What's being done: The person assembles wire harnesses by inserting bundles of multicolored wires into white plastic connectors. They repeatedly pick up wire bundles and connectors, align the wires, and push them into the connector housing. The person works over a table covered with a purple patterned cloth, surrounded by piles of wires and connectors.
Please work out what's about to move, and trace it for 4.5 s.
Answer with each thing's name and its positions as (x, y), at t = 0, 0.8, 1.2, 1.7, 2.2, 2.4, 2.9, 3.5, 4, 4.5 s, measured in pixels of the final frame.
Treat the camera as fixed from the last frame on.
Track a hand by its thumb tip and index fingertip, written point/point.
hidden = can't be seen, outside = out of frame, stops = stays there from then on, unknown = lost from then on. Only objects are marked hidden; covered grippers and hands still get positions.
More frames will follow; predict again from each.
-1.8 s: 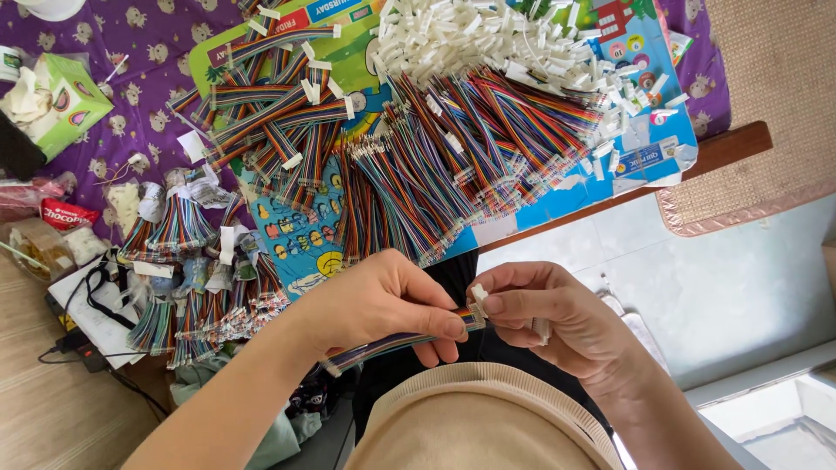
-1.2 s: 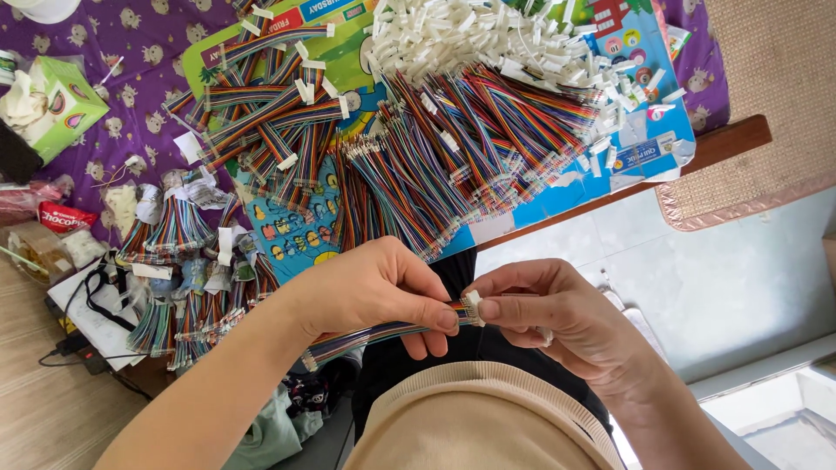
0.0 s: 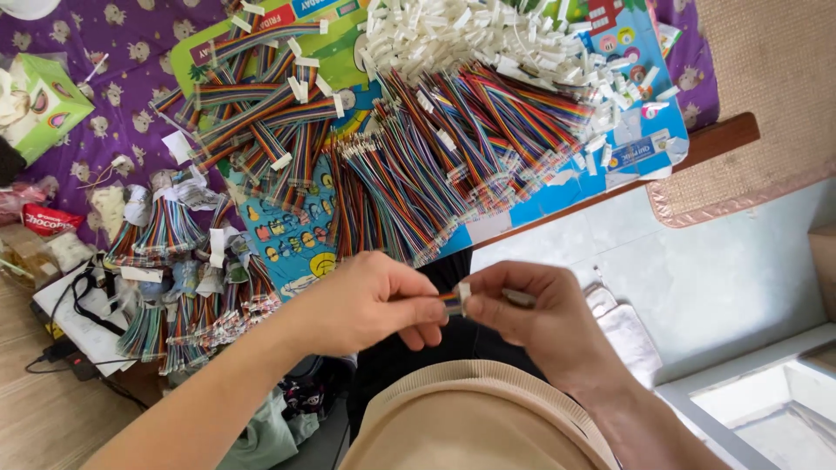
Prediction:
rainbow ribbon wire bundle: (389, 317) (387, 308) (238, 85) stops
rainbow ribbon wire bundle: hidden hidden hidden (422, 213) (454, 179) (437, 181) (424, 210) (431, 227) (430, 308) (429, 309)
small white plastic connector: (464, 296) (458, 292) (354, 161) (255, 33) stops
left hand: (449, 311)/(440, 337) (445, 286)/(437, 318) (304, 93)/(287, 44) (407, 246)/(408, 258) (459, 240)/(458, 233) (453, 245)/(468, 236) (425, 201)/(448, 186) (432, 221)/(453, 221) (491, 267)/(481, 290) (469, 276)/(479, 273)
right hand: (463, 305)/(465, 295) (462, 300)/(464, 291) (445, 234)/(468, 222) (440, 238)/(449, 237) (461, 258)/(445, 272) (451, 272)/(443, 294) (456, 292)/(437, 308) (455, 305)/(450, 329) (487, 240)/(458, 243) (481, 234)/(463, 253)

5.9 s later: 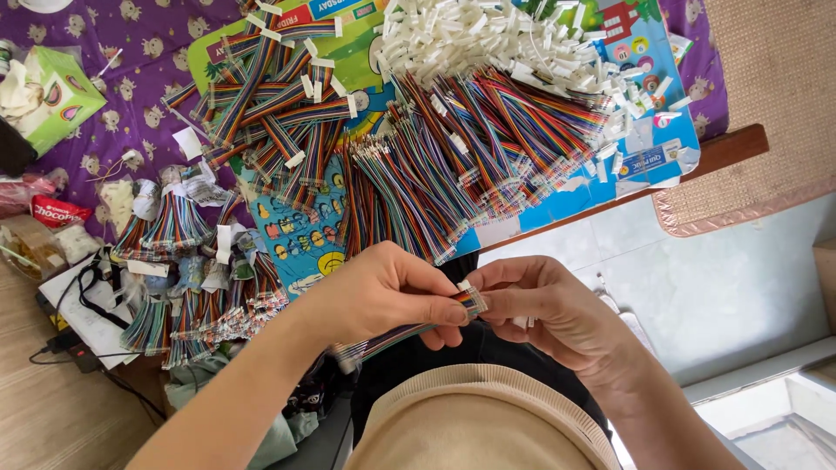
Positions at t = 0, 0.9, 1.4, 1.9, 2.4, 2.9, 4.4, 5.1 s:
rainbow ribbon wire bundle: (408, 328) (378, 322) (383, 327) (387, 311) (385, 287) (284, 102) stops
rainbow ribbon wire bundle: hidden hidden hidden hidden hidden (418, 216) (432, 320) (433, 308)
small white plastic connector: (466, 287) (471, 304) (465, 292) (464, 297) (458, 275) (306, 43) stops
handful of white plastic connectors: (524, 321) (522, 303) (521, 294) (518, 298) hidden hidden hidden hidden
left hand: (466, 319)/(467, 322) (447, 317)/(457, 322) (449, 304)/(456, 318) (451, 305)/(431, 334) (435, 275)/(435, 301) (392, 185)/(391, 175) (476, 283)/(485, 290) (474, 276)/(479, 286)
right hand: (476, 306)/(464, 293) (477, 308)/(465, 295) (466, 296)/(466, 288) (464, 299)/(464, 291) (464, 278)/(461, 270) (443, 256)/(451, 249) (485, 240)/(463, 255) (487, 242)/(467, 261)

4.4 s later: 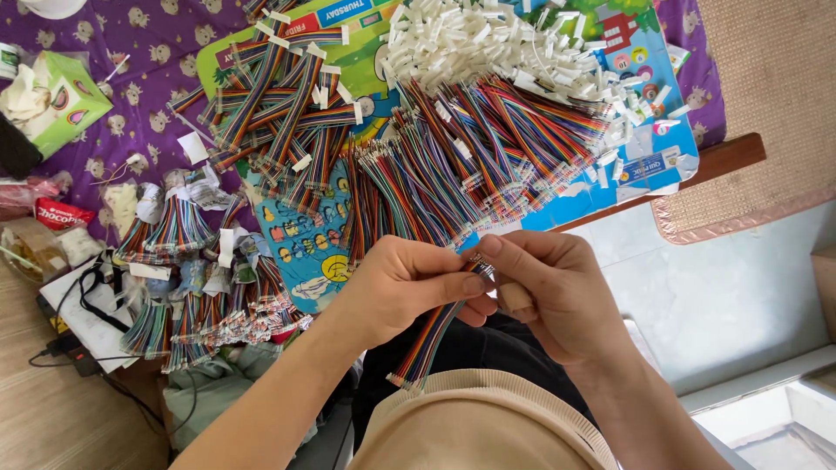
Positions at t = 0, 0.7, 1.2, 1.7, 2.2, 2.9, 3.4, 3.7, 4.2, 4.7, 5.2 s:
rainbow ribbon wire bundle: (438, 321) (438, 310) (436, 317) (409, 312) (397, 338) (397, 333) (393, 327) stops
small white plastic connector: hidden hidden hidden hidden (463, 290) (449, 295) (472, 291) (475, 296) (479, 303) (478, 304) (473, 297)
handful of white plastic connectors: hidden hidden hidden (507, 300) (513, 315) (496, 329) (521, 319) (527, 320) (531, 323) (530, 326) (522, 294)
left hand: (481, 285)/(490, 292) (479, 278)/(484, 288) (477, 281)/(488, 286) (445, 271)/(452, 284) (453, 320)/(454, 329) (454, 336)/(455, 347) (456, 316)/(459, 325) (458, 316)/(459, 326) (459, 321)/(460, 333) (458, 318)/(459, 329) (458, 314)/(450, 331)
right hand: (490, 243)/(468, 257) (492, 245)/(471, 264) (487, 247)/(476, 279) (501, 272)/(466, 233) (478, 280)/(466, 280) (451, 305)/(447, 290) (481, 300)/(465, 274) (482, 301)/(465, 275) (488, 312)/(473, 285) (489, 312)/(472, 285) (480, 306)/(470, 291)

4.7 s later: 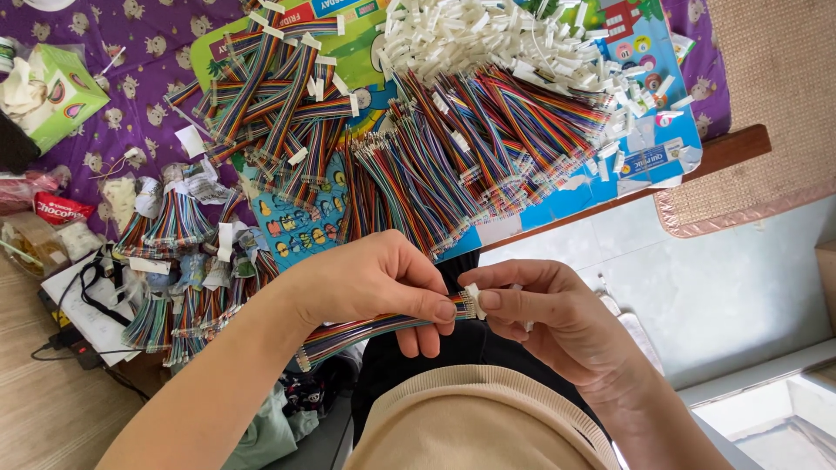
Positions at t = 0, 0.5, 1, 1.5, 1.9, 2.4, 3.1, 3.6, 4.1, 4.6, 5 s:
rainbow ribbon wire bundle: (384, 324) (384, 322) (393, 303) (394, 307) (391, 310) (406, 297) (401, 296) (404, 294) (409, 303) (421, 277) (420, 279)
small white plastic connector: (474, 300) (471, 294) (475, 281) (472, 289) (467, 296) (478, 283) (472, 283) (475, 281) (479, 287) (495, 271) (490, 266)
handful of white plastic connectors: (526, 322) (519, 291) (526, 284) (523, 296) (518, 300) (527, 285) (520, 284) (518, 281) (521, 287) (531, 277) (526, 278)
left hand: (453, 315)/(454, 326) (453, 311)/(446, 328) (462, 298)/(440, 322) (457, 299)/(449, 323) (453, 303)/(446, 329) (457, 273)/(452, 281) (455, 274)/(452, 287) (458, 272)/(452, 283) (453, 280)/(442, 294) (473, 289)/(456, 307) (476, 281)/(463, 302)
right hand: (485, 309)/(469, 282) (477, 303)/(466, 287) (475, 287)/(473, 284) (470, 300)/(471, 297) (466, 306)/(467, 302) (479, 292)/(479, 287) (478, 288)/(473, 283) (472, 286)/(467, 279) (474, 296)/(469, 289) (487, 282)/(480, 277) (482, 278)/(478, 268)

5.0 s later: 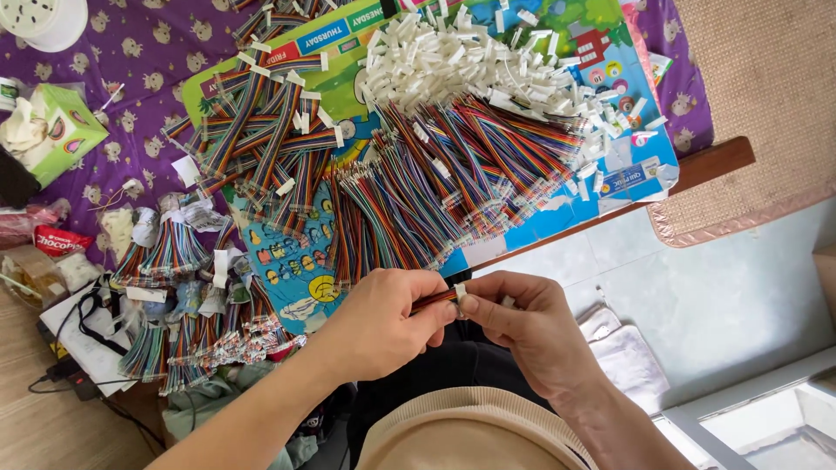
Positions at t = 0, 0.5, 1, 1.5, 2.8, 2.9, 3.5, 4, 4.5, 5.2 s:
rainbow ribbon wire bundle: (395, 312) (277, 155) stops
rainbow ribbon wire bundle: hidden hidden (467, 170) (426, 194) (423, 335) (422, 335) (422, 319) (399, 315) (396, 344) (378, 332)
small white plastic connector: (461, 298) (322, 120) (317, 113) stops
small white plastic connector: hidden hidden hidden hidden hidden hidden hidden (489, 271) (472, 270) (461, 309)
handful of white plastic connectors: (508, 302) hidden hidden hidden hidden hidden hidden (508, 301) (504, 318) (509, 328)
left hand: (457, 308)/(446, 328) (308, 140)/(304, 131) (427, 229)/(440, 227) (462, 256)/(475, 253) (471, 288)/(473, 301) (462, 287)/(470, 293) (456, 277)/(466, 281) (436, 266)/(441, 270) (452, 324)/(454, 329) (439, 328)/(439, 333)
right hand: (465, 303)/(462, 293) (485, 248)/(485, 249) (482, 210)/(482, 213) (458, 279)/(462, 290) (478, 246)/(474, 276) (469, 251)/(462, 274) (477, 252)/(460, 253) (501, 285)/(454, 237) (469, 280)/(449, 270) (474, 315)/(453, 292)

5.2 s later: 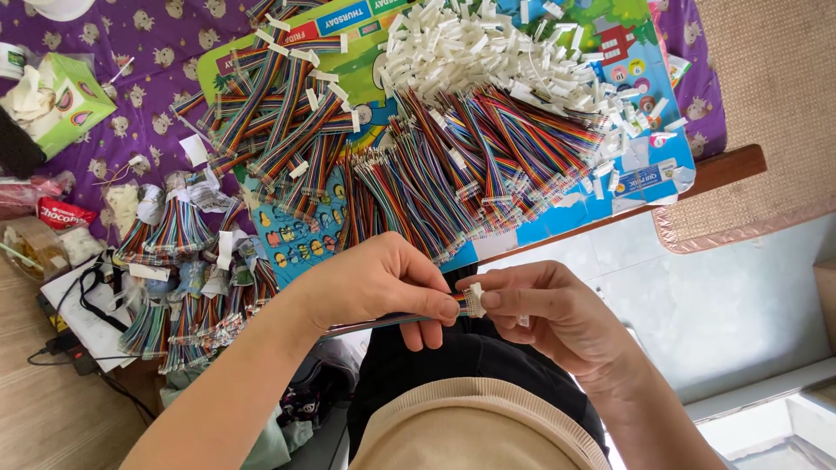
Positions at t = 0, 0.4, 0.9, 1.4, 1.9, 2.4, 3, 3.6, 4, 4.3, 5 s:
rainbow ribbon wire bundle: (392, 317) (392, 317) (394, 316) (399, 316) (400, 330) (397, 327) (394, 320) (397, 318) (398, 308) (402, 302) (289, 136)
small white plastic connector: (475, 299) (475, 299) (482, 294) (490, 311) (483, 290) (480, 305) (476, 300) (476, 300) (474, 296) (471, 286) (358, 123)
left hand: (455, 316)/(454, 321) (451, 317)/(449, 326) (455, 313)/(451, 316) (463, 312)/(465, 318) (462, 313)/(463, 325) (466, 319)/(460, 332) (463, 316)/(453, 327) (462, 311)/(452, 338) (463, 304)/(442, 334) (458, 290)/(444, 318) (328, 130)/(327, 109)
right hand: (487, 305)/(468, 282) (486, 307)/(466, 282) (486, 291)/(463, 274) (482, 294)/(464, 292) (491, 301)/(476, 278) (491, 311)/(473, 289) (480, 306)/(472, 293) (476, 308)/(475, 298) (473, 303)/(469, 293) (468, 293)/(464, 283) (484, 202)/(514, 189)

